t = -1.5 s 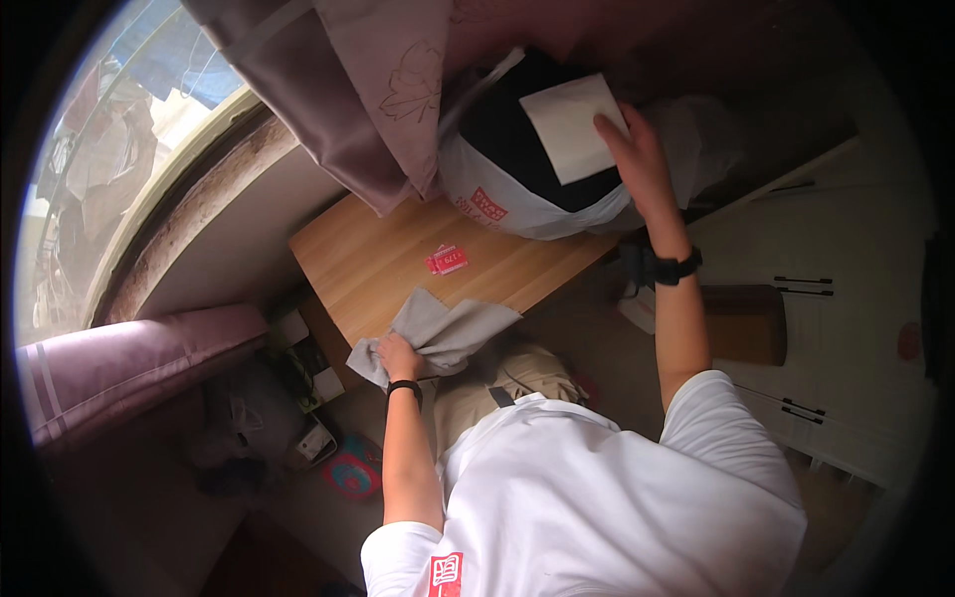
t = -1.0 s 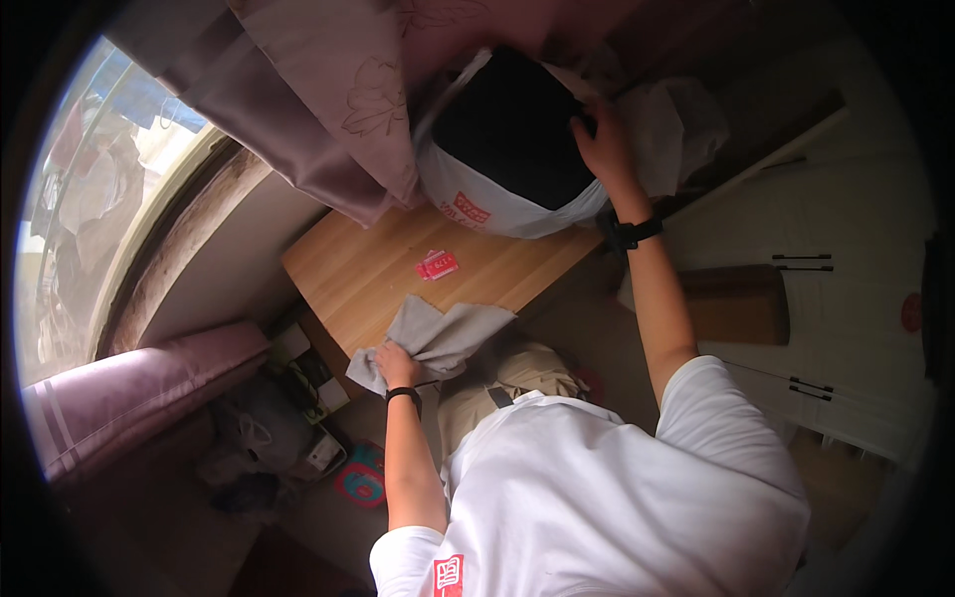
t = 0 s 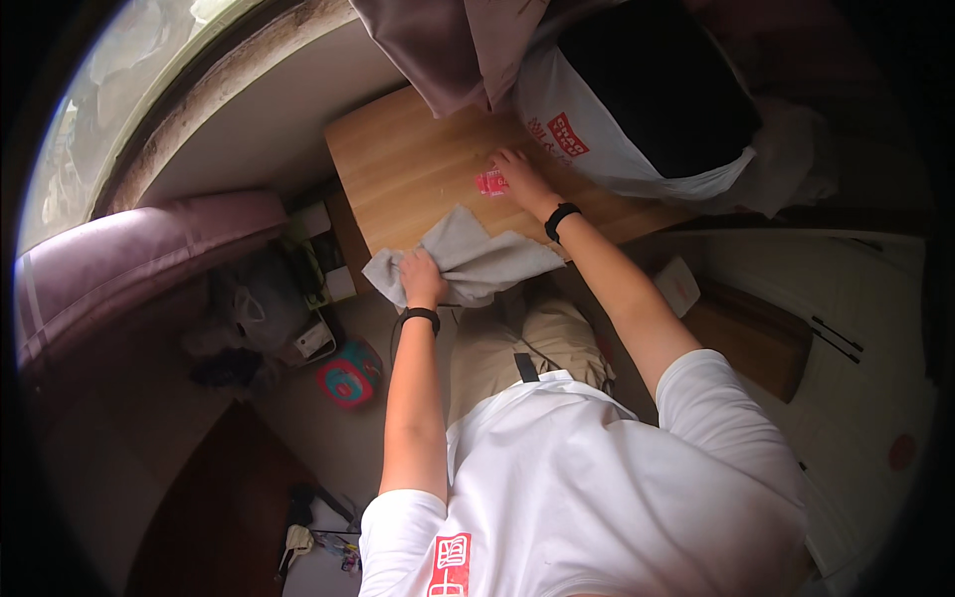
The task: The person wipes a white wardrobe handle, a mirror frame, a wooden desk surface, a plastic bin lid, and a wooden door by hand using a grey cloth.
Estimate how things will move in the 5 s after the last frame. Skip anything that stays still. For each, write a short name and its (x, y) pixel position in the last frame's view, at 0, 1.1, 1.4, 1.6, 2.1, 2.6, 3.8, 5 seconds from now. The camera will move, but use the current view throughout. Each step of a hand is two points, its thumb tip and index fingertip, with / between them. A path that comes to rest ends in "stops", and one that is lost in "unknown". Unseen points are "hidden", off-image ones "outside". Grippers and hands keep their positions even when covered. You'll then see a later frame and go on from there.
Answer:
grey cloth: (463, 260) (465, 249) (455, 250) (456, 252) (459, 228) (415, 156) (437, 193) (456, 219)
red price tag: (492, 182) (717, 44) (696, 52) (720, 70) stops
left hand: (431, 274)/(423, 259) (425, 264)/(417, 248) (422, 268)/(414, 250) (445, 281)/(425, 255) (451, 234)/(414, 215) (407, 149)/(372, 132) (431, 203)/(396, 181) (376, 231)/(368, 228)
right hand: (502, 179)/(487, 158) (733, 43)/(733, 24) (711, 74)/(712, 50) (559, 230)/(553, 216) (458, 229)/(477, 193) (420, 142)/(439, 106) (451, 209)/(478, 179) (482, 142)/(484, 124)

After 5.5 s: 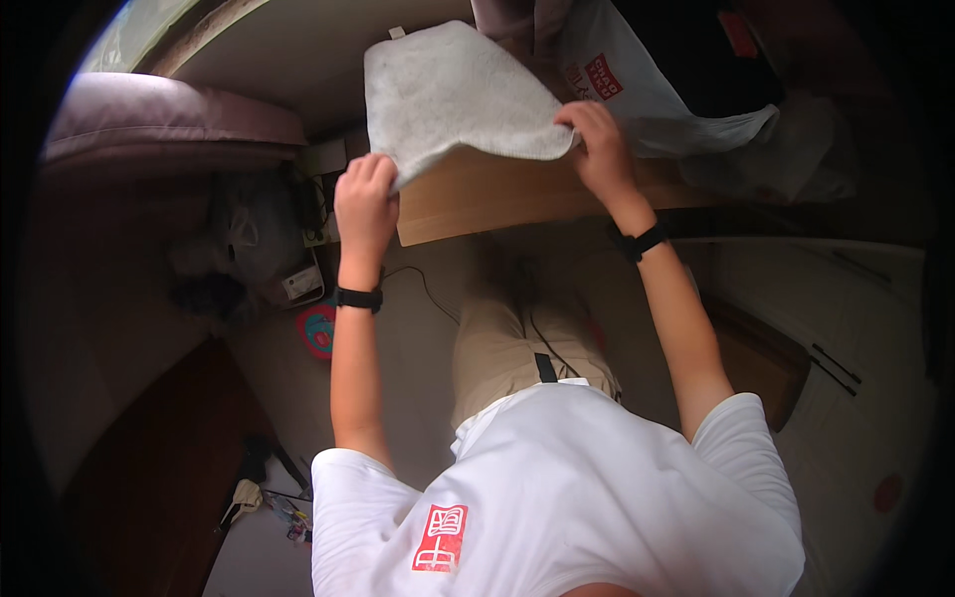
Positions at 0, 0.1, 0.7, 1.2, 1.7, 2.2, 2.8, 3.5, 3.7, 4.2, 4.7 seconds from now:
grey cloth: (455, 97) (465, 142) (478, 156) (446, 88) (443, 78) stops
left hand: (386, 188)/(389, 176) (411, 227)/(416, 216) (454, 159)/(421, 134) (431, 87)/(400, 66) (427, 81)/(399, 60) unknown
right hand: (577, 137)/(563, 123) (578, 182)/(564, 172) (500, 148)/(506, 113) (473, 77)/(484, 46) unknown

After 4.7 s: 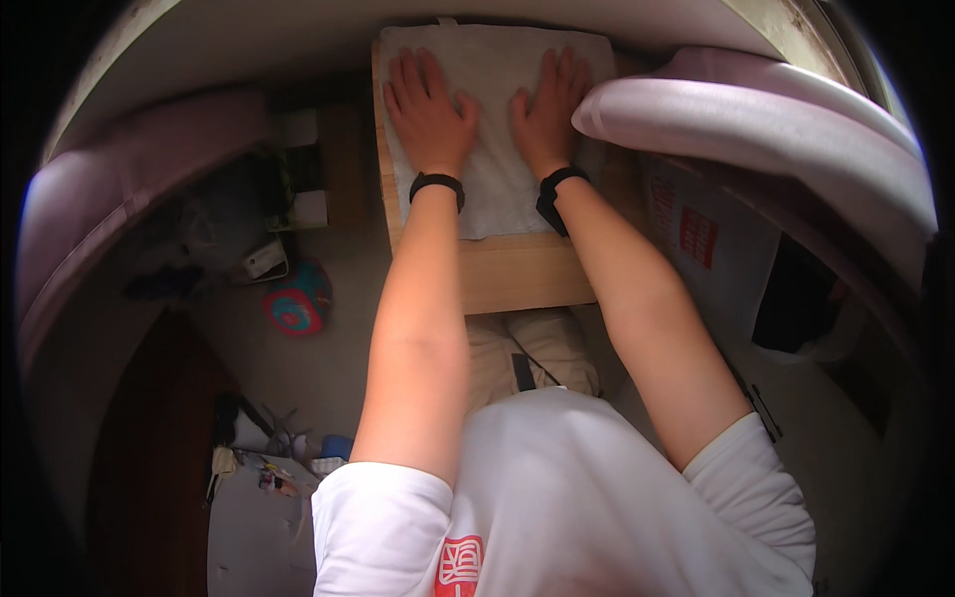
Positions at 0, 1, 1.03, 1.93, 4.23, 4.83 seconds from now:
grey cloth: (495, 125) (551, 252) (554, 251) (559, 262) stops
red price tag: (847, 283) (847, 283) (847, 283) (844, 269) (415, 162) (446, 144)
left hand: (461, 92)/(428, 52) (507, 259)/(500, 222) (507, 261)/(500, 224) (804, 176)/(841, 153) (409, 138)/(401, 134) (425, 124)/(433, 107)
right hand: (523, 93)/(552, 54) (556, 248)/(574, 217) (560, 251)/(580, 221) (818, 245)/(867, 237) (585, 207)/(581, 184) (809, 242)/(829, 240)

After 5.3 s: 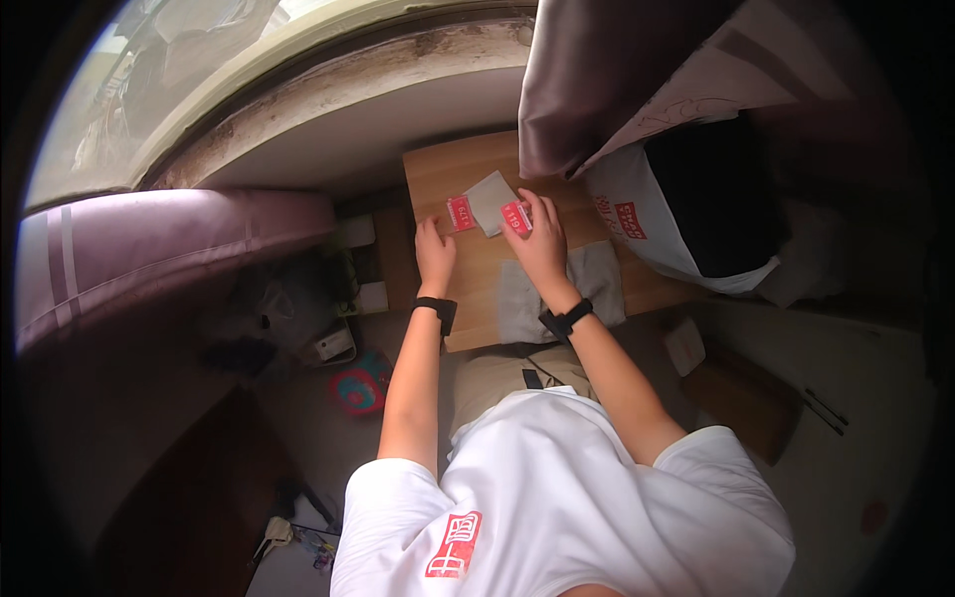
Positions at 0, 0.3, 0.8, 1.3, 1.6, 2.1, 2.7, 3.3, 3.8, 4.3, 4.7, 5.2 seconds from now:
red price tag: (516, 218) (480, 204) (480, 204) (480, 204) (480, 204) (480, 204) hidden hidden hidden hidden hidden hidden
white shopping bag with dark clothes: (686, 206) (686, 206) (686, 206) (703, 196) (717, 209) (718, 351) (488, 369) (517, 188) (494, 166) (479, 177) (480, 188) (480, 188)
translucent plastic bag with red print: (806, 251) (806, 251) (806, 251) (806, 251) (806, 251) (806, 251) (806, 251) (806, 251) (806, 251) (806, 251) (806, 251) (776, 244)
left hand: (444, 235)/(437, 218) (454, 269)/(451, 252) (582, 199)/(603, 191) (703, 147)/(704, 101) (723, 155)/(723, 116) (654, 413)/(676, 341) (360, 507)/(341, 436) (353, 232)/(368, 200) (363, 166)/(370, 160) (374, 185)/(330, 169) (377, 274)/(328, 253) (455, 301)/(425, 270)
right hand: (505, 225)/(522, 191) (514, 234)/(522, 203) (750, 275)/(764, 278) (746, 257)/(739, 251) (766, 274)/(755, 281) (827, 403)/(806, 411) (674, 411)/(675, 418) (658, 117)/(647, 154) (594, 142)/(605, 132) (601, 222)/(632, 180) (810, 267)/(835, 285) (778, 228)/(785, 230)

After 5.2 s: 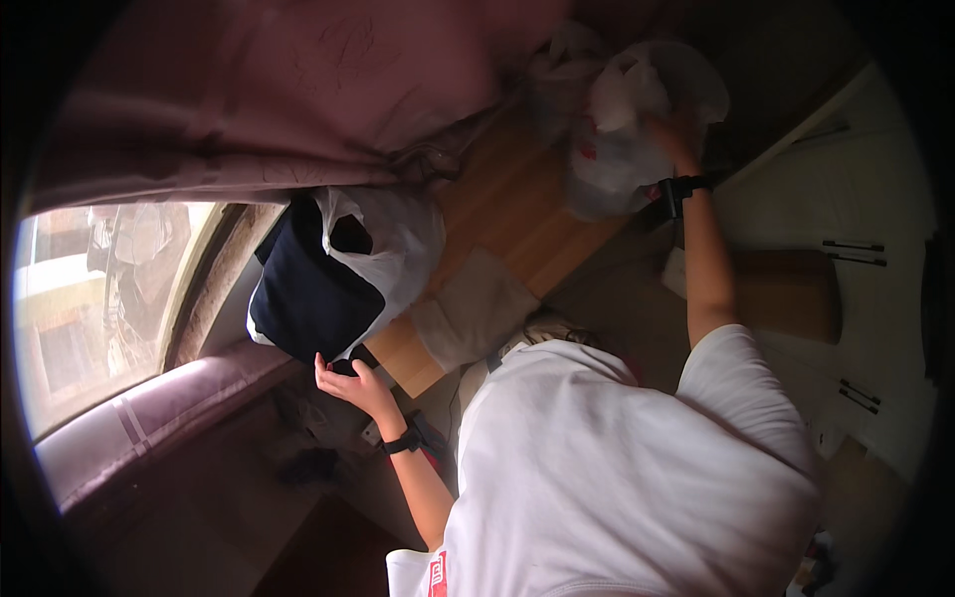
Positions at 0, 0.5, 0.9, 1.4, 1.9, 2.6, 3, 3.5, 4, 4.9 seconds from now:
grey cloth: (475, 309) (475, 309) (475, 309) (475, 309) (475, 309) (460, 315) (436, 331) (466, 304) (520, 241) (569, 197)
translucent plastic bag with red print: (642, 127) (610, 131) (582, 174) (469, 152) (459, 160) (433, 173) stops
left hand: (351, 365)/(319, 355) (378, 379)/(373, 364) (404, 380)/(404, 370) (420, 403)/(420, 392) (422, 386)/(422, 377) (446, 336)/(415, 337) (420, 344)/(388, 347) (449, 315)/(426, 298) (510, 254)/(493, 228) (557, 192)/(539, 169)
right hand: (642, 109)/(659, 104) (649, 112)/(651, 104) (642, 86)/(642, 68) (491, 67)/(481, 38) (455, 121)/(460, 81) (458, 346)/(439, 323) (439, 324)/(442, 293) (466, 295)/(478, 266) (525, 229)/(536, 201) (581, 171)/(595, 151)

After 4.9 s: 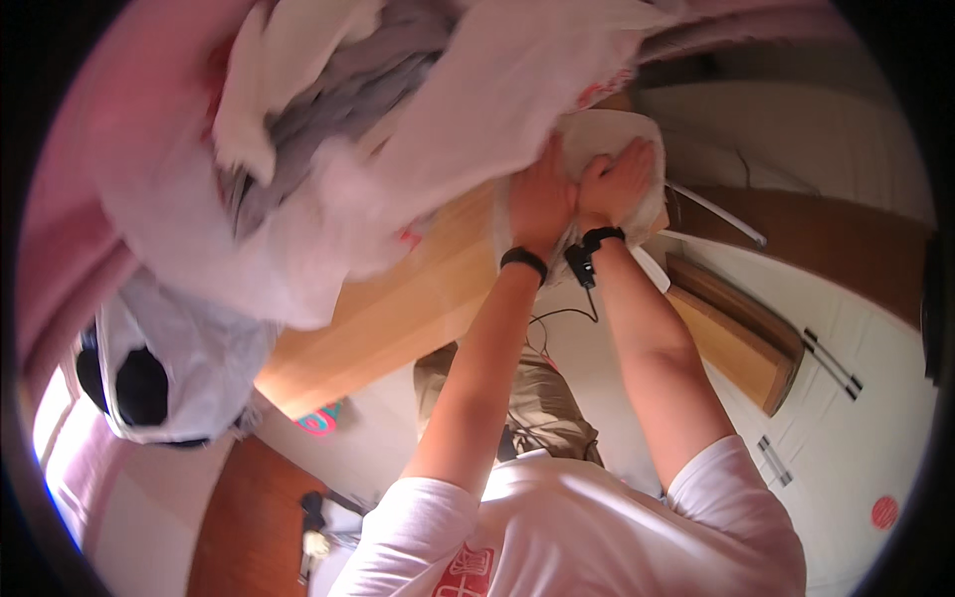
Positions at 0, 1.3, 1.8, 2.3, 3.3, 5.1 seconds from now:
grey cloth: (579, 187) (346, 308) (333, 387) (332, 439) (346, 451) (313, 398)
left hand: (567, 180)/(551, 135) (337, 351)/(302, 343) (328, 409)/(297, 397) (332, 461)/(325, 452) (353, 474)/(347, 470) (321, 404)/(305, 407)
right hand: (610, 155)/(641, 137) (357, 313)/(350, 279) (349, 403)/(334, 399) (337, 454)/(320, 449) (328, 448)/(323, 440) (311, 402)/(297, 406)

